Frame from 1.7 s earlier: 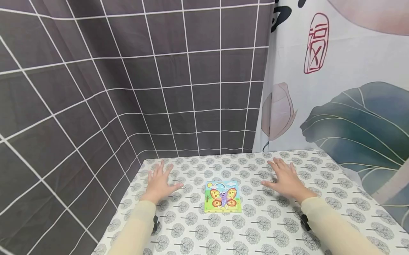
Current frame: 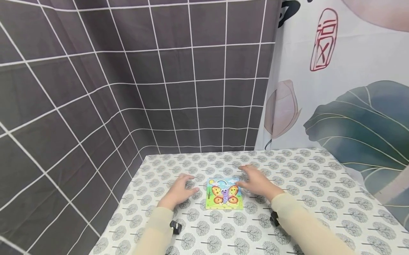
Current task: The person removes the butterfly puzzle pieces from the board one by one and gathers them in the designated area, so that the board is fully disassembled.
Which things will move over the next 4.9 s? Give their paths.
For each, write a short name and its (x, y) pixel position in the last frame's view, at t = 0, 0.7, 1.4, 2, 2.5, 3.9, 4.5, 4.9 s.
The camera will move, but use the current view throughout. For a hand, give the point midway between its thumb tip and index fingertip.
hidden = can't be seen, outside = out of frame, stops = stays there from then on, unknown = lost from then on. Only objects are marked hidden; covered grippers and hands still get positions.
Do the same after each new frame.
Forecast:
left hand: (199, 183) (209, 191) (216, 198) stops
right hand: (240, 176) (231, 181) (227, 187) (224, 186) (220, 186) stops

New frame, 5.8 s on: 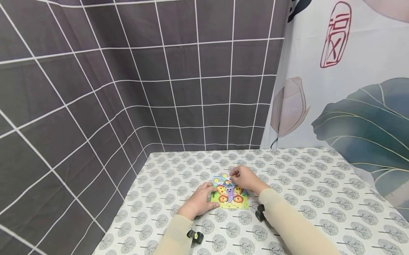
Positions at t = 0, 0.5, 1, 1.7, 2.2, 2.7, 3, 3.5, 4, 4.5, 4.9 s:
puzzle piece with yellow sun: (227, 178) (237, 178) (245, 176) (256, 178) (258, 182) (259, 183) (259, 183) (258, 183) (258, 183) hidden hidden
right hand: (233, 179) (242, 177) (252, 176) (263, 178) (265, 180) (265, 182) (265, 182) (265, 181) (261, 180) (256, 182) (250, 183)

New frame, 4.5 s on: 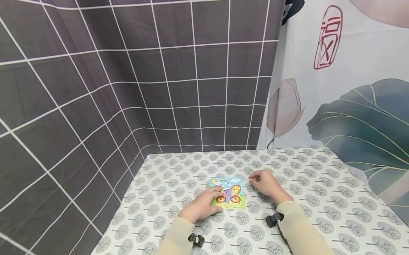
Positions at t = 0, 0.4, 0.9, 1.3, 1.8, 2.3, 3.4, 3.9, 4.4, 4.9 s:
right hand: (253, 182) (247, 183) (241, 183) (237, 183) (233, 184) stops

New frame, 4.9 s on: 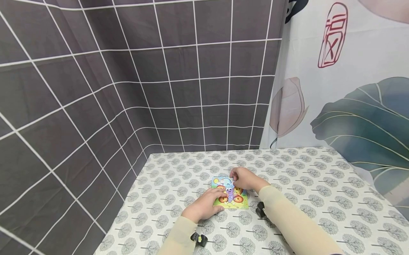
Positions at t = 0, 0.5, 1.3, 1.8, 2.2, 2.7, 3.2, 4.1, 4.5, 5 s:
puzzle piece with rainbow: (228, 182) (230, 182) (236, 178) (243, 179) (247, 179) (255, 179) (264, 180) (273, 183) stops
right hand: (236, 183) (238, 183) (244, 179) (251, 179) (256, 179) (264, 179) (273, 180) (282, 184) (282, 184) (282, 180)

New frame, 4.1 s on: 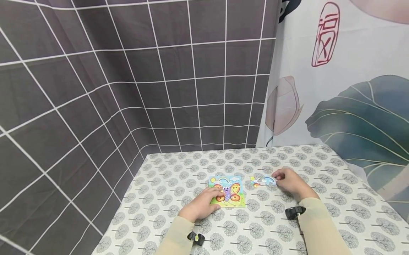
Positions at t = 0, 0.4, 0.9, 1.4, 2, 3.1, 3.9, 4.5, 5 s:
left hand: (226, 201) (225, 201) (225, 201) (227, 202) (236, 201) stops
right hand: (278, 182) (279, 182) (278, 178) (274, 179) (267, 179) (246, 180) (240, 183) stops

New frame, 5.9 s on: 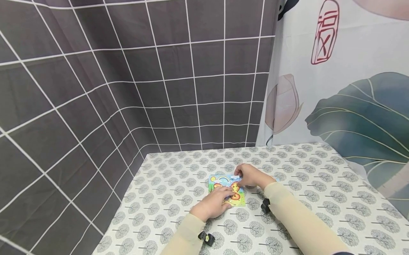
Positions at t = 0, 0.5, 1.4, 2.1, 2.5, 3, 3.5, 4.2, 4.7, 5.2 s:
puzzle piece with white cloud: (236, 180) (238, 179) (254, 177) (266, 176) (274, 176) (282, 178) (285, 180) (286, 180) (283, 181) hidden
right hand: (239, 183) (242, 181) (258, 179) (270, 178) (278, 178) (287, 181) (291, 182) (293, 181) (282, 174) (261, 174)

